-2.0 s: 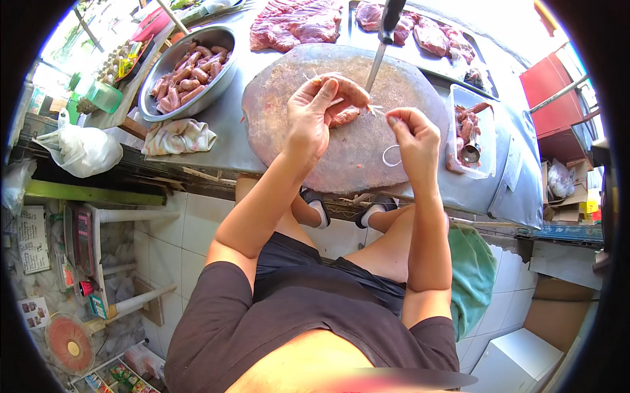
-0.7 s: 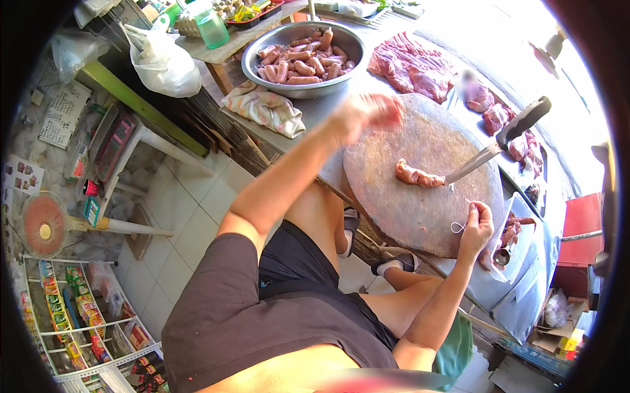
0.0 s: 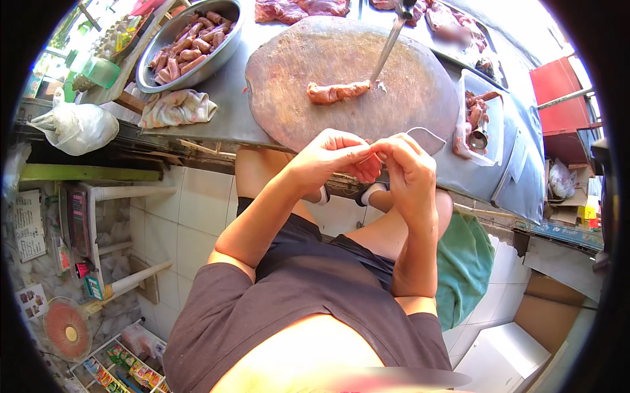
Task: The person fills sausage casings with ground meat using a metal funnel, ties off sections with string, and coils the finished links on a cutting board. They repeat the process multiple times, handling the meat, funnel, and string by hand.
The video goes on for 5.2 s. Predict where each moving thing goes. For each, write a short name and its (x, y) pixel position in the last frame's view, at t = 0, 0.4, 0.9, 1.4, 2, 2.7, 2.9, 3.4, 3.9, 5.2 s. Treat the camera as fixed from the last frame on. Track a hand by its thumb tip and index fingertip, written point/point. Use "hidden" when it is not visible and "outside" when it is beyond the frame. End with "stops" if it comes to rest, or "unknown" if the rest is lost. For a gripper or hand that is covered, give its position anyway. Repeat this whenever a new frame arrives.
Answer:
white string: (427, 133) (425, 131) (425, 130) (426, 131) (379, 125) (370, 120) (378, 153) (378, 174) (371, 137) (370, 141)
left hand: (368, 146)/(376, 162) (368, 136)/(372, 137) (373, 152)/(375, 162) (368, 146)/(371, 150) (345, 126)/(361, 130) (336, 115)/(355, 131) (372, 151)/(374, 169) (374, 186)/(372, 184) (369, 167)/(368, 157) (365, 150)/(366, 144)
right hand: (386, 156)/(377, 148) (390, 144)/(385, 138) (383, 152)/(378, 145) (383, 147)/(377, 142) (392, 140)/(401, 125) (382, 149)/(385, 149) (388, 145)/(388, 144) (378, 145)/(379, 148) (383, 139)/(382, 141) (380, 145)/(379, 146)

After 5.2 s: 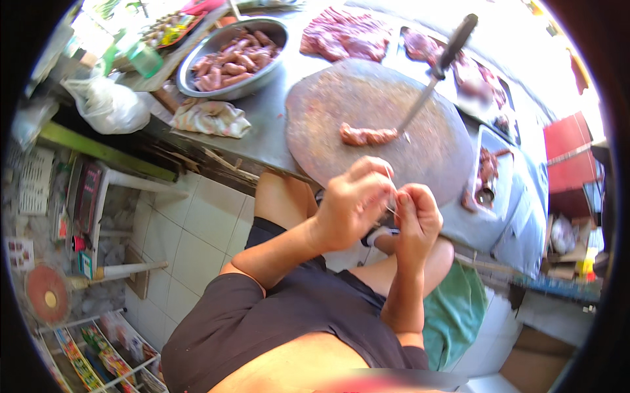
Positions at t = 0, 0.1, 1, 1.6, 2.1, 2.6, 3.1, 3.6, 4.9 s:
white string: (392, 187) (387, 208) (392, 207) (368, 164) (376, 180) (370, 214) (387, 205) hidden (384, 177)
left hand: (387, 194)/(389, 189) (384, 187)/(384, 183) (371, 167)/(377, 181) (340, 137)/(353, 135) (368, 172)/(374, 158) (377, 188)/(371, 188) (374, 208)/(371, 215) (392, 201)/(398, 191) (388, 189)/(390, 183)
right hand: (399, 191)/(398, 192) (400, 193)/(401, 189) (432, 186)/(436, 181) (352, 195)/(359, 173) (386, 195)/(387, 193) (399, 187)/(393, 187) (401, 189)/(401, 189) (383, 202)/(388, 203) (395, 193)/(397, 193)

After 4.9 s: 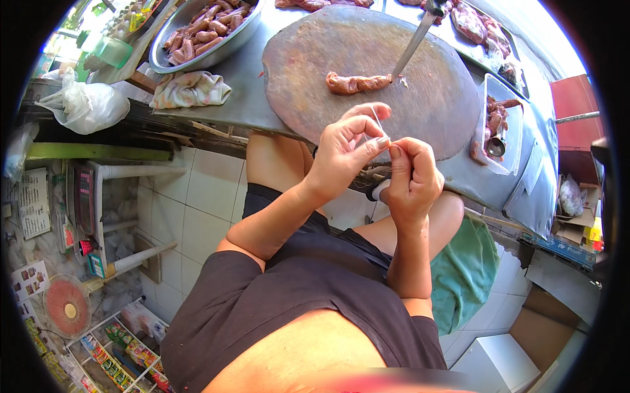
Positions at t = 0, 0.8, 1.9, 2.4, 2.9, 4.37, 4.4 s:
wrinkled sausage casing: (357, 84) (357, 84) (359, 112) (370, 131) (373, 126) (357, 132) (356, 133)
white string: (381, 128) (429, 134) (440, 110) stops
left hand: (386, 141)/(388, 134) (363, 99)/(355, 72) (361, 131)/(353, 74) (364, 144)/(367, 128) (341, 101)/(377, 120) (324, 126)/(328, 121) (324, 126)/(329, 122)
right hand: (395, 145)/(397, 146) (431, 130)/(438, 97) (355, 122)/(367, 82) (380, 130)/(386, 98) (421, 120)/(420, 115) (396, 141)/(395, 135) (396, 141)/(394, 135)

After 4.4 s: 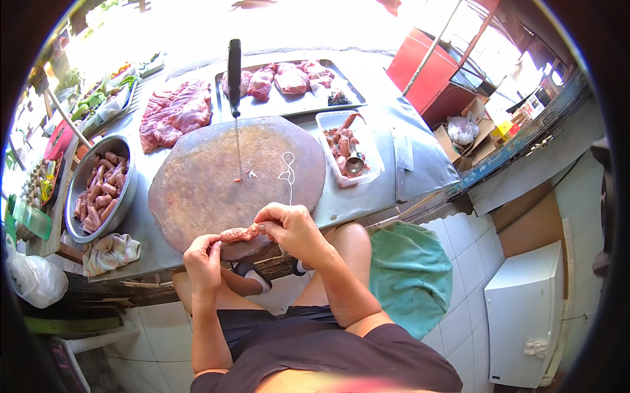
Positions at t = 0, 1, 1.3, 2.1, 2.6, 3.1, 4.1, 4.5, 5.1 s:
wrinkled sausage casing: (237, 235) (208, 223) (216, 227) (221, 225) stops
small metal funnel: (354, 164) (354, 164) (354, 164) (354, 164) (354, 164) (357, 160) (286, 230) (267, 246) (266, 248)
left hand: (216, 242)/(217, 238) (211, 250)/(218, 250) (226, 245)/(234, 246) (236, 246)/(238, 252) (227, 246)/(228, 248) (208, 248)/(213, 252) (223, 241)/(230, 241) (223, 240)/(229, 240) (238, 244)/(234, 241)
right hand: (263, 224)/(259, 220) (216, 253)/(213, 244) (230, 247)/(227, 241) (243, 240)/(242, 237) (246, 241)/(246, 238) (342, 176)/(335, 162) (288, 223)/(280, 220) (276, 239)/(262, 237) (276, 241)/(262, 241)

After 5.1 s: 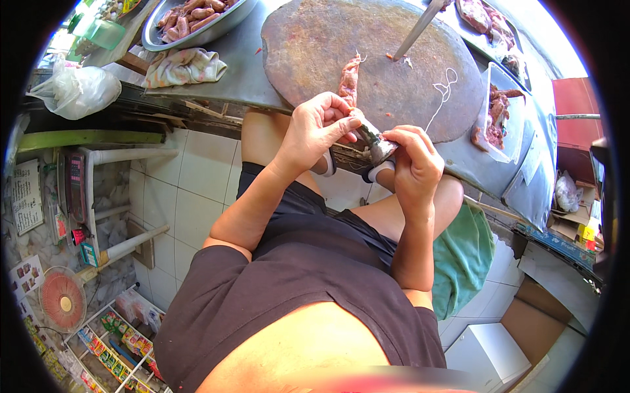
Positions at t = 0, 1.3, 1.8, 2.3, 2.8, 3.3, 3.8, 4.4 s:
wrinkled sausage casing: (348, 84) (348, 84) (352, 81) (356, 87) (375, 88) (335, 78) (302, 72) (295, 76)
small metal funnel: (376, 142) (372, 146) (381, 149) (388, 149) (390, 132) (352, 84) (351, 103) (358, 113)
left hand: (357, 120)/(351, 113) (356, 118)/(357, 111) (365, 128)/(367, 121) (369, 140)/(384, 125) (405, 179)/(402, 83) (371, 107)/(350, 46) (365, 116)/(352, 73) (372, 120)/(360, 83)
right hand: (399, 145)/(389, 135) (395, 149)/(385, 133) (398, 149)/(382, 131) (404, 149)/(395, 135) (406, 127)/(408, 102) (483, 121)/(500, 105) (505, 106)/(506, 99) (496, 98)/(496, 92)

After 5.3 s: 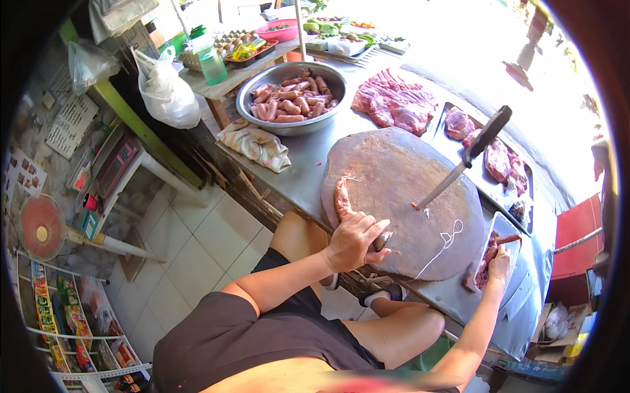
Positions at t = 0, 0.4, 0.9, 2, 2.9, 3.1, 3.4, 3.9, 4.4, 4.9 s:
small metal funnel: (380, 239) (375, 240) (374, 238) (375, 235) (376, 235) (377, 229) (388, 215) (389, 206) (390, 214) (389, 213)
handful of ground meat: hidden hidden hidden hidden hidden hidden (492, 267) (392, 218) (386, 219) hidden
left hand: (388, 251)/(388, 221) (383, 250)/(383, 223) (382, 248)/(383, 220) (380, 245)/(382, 220) (383, 247)/(384, 219) (384, 240)/(383, 211) (390, 208)/(394, 198) (386, 205)/(397, 193) (382, 201)/(392, 193) (382, 200)/(394, 189)
right hand: (499, 252)/(499, 246) (495, 252)/(495, 249) (507, 253)/(506, 253) (475, 275)/(479, 277) (473, 279)/(477, 281) (486, 276)/(488, 279) (502, 270)/(497, 261) (403, 223)/(401, 205) (409, 247)/(389, 222) (407, 252)/(388, 213)

